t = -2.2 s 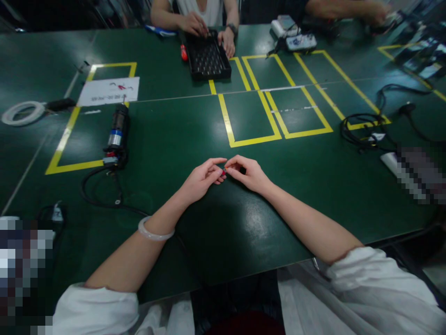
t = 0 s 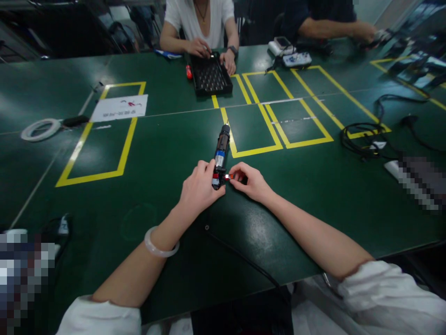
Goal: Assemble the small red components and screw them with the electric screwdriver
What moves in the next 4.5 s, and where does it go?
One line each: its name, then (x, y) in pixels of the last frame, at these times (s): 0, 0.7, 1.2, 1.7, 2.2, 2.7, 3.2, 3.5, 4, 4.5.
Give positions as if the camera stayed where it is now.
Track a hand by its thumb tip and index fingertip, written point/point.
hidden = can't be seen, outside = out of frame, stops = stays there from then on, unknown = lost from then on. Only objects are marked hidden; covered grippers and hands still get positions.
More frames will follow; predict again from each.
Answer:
black electric screwdriver with blue band: (222, 154) (225, 156) (221, 153) (148, 148) (113, 148) stops
small red component with metal band: (227, 177) (227, 180) (218, 180) (146, 172) (115, 170) (108, 162) (229, 183) stops
left hand: (223, 186)/(217, 164) (229, 186)/(218, 162) (221, 181)/(212, 160) (155, 172)/(138, 159) (125, 172)/(106, 164) (120, 161)/(112, 155) (231, 181)/(233, 168) (225, 175)/(225, 180) (230, 184)/(227, 181) (230, 185)/(226, 180)

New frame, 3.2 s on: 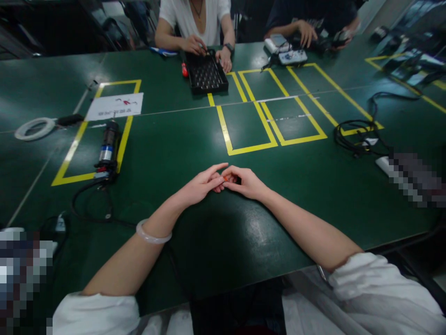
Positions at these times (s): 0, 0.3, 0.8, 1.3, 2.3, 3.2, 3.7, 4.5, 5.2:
black electric screwdriver with blue band: (108, 149) (108, 149) (108, 149) (108, 149) (108, 149) (108, 149) (108, 149) (108, 149) (129, 149)
left hand: (225, 178)/(228, 165) (220, 172)/(221, 177) (225, 180)/(222, 178) (225, 182)/(222, 177) (224, 182)/(221, 174) (223, 179)/(221, 175) (224, 183)/(223, 174) (219, 174)/(220, 172) unknown

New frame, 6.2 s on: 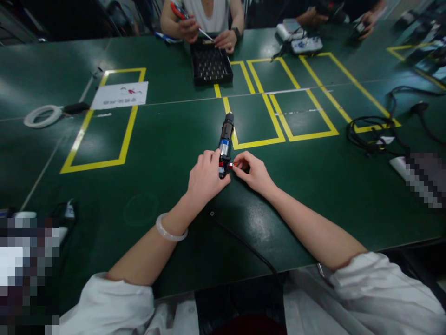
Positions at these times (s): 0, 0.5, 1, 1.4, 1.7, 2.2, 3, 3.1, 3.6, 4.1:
black electric screwdriver with blue band: (226, 143) (227, 145) (227, 143) (203, 143) (147, 139) (90, 138) (95, 136) stops
small red component with metal band: (231, 165) (229, 168) (228, 167) (200, 167) (148, 161) (94, 156) (230, 172) stops
left hand: (225, 173)/(220, 152) (229, 175)/(222, 152) (231, 168)/(222, 148) (205, 167)/(194, 147) (158, 160)/(140, 147) (105, 154)/(83, 150) (228, 173)/(231, 156) (225, 170)/(229, 157) (224, 168)/(225, 172) (228, 175)/(227, 173)
right hand: (234, 168)/(235, 165) (235, 168)/(232, 168) (237, 168)/(232, 164) (234, 170)/(230, 170) (234, 170)/(230, 170) (234, 170)/(230, 169) (228, 178)/(225, 173) (228, 178)/(226, 174) (229, 177)/(227, 173) (229, 176)/(226, 170)

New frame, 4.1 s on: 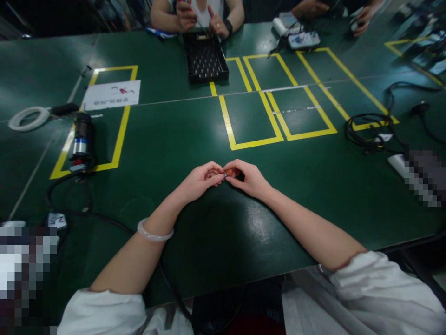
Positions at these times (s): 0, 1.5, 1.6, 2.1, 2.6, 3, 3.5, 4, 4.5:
black electric screwdriver with blue band: (82, 140) (82, 140) (82, 140) (82, 140) (82, 140) (82, 140) (82, 140) (81, 141) (155, 135)
left hand: (226, 177)/(224, 175) (225, 179)/(222, 171) (225, 179)/(222, 171) (225, 180)/(223, 171) (225, 179)/(221, 173) (226, 179)/(222, 173) (166, 154)/(161, 143) (105, 163)/(81, 156) (172, 161)/(156, 145)

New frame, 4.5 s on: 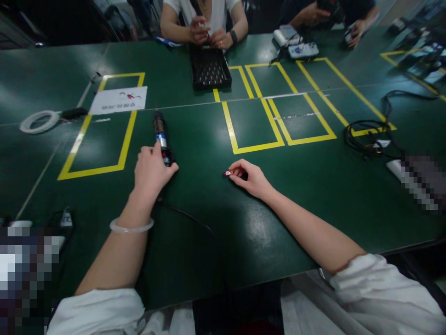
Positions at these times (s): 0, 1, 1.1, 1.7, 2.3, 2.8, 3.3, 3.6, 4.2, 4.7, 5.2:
black electric screwdriver with blue band: (162, 139) (224, 149) (224, 149) (220, 148) (181, 145) (103, 141) stops
small red component with metal band: (228, 173) (226, 173) (226, 173) (217, 170) (178, 166) (111, 158) (101, 152) (214, 166) (229, 176) stops
left hand: (176, 164)/(162, 148) (226, 181)/(221, 157) (226, 180)/(222, 157) (220, 173)/(217, 154) (184, 167)/(178, 149) (122, 155)/(107, 148) (114, 152)/(105, 150) (212, 166)/(214, 162) (226, 171)/(227, 176) (231, 180)/(227, 175) (229, 179)/(226, 173)
right hand: (231, 177)/(230, 172) (231, 176)/(228, 177) (232, 175)/(228, 176) (231, 184)/(218, 175) (229, 185)/(220, 177) (229, 185)/(221, 177) (229, 185)/(221, 177) (228, 184)/(221, 173) (230, 181)/(228, 177) (230, 179)/(228, 174) (231, 179)/(230, 173)

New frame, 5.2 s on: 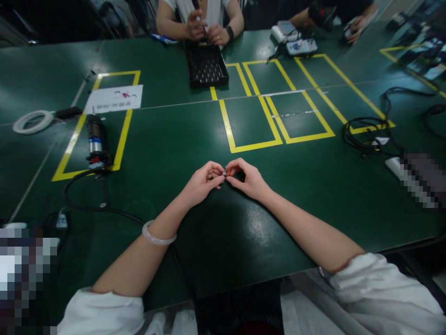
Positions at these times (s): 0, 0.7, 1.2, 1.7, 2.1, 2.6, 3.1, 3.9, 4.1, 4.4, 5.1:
black electric screwdriver with blue band: (96, 141) (96, 141) (96, 141) (96, 141) (96, 141) (96, 141) (96, 141) (96, 141) (96, 141) (93, 143) (107, 143)
left hand: (226, 178)/(223, 173) (227, 181)/(223, 173) (226, 181)/(222, 174) (227, 181)/(223, 173) (227, 179)/(223, 173) (228, 179)/(224, 174) (227, 179)/(224, 175) (207, 163)/(207, 161) (155, 151)/(144, 141) (119, 158)/(96, 152) (127, 157)/(106, 149)

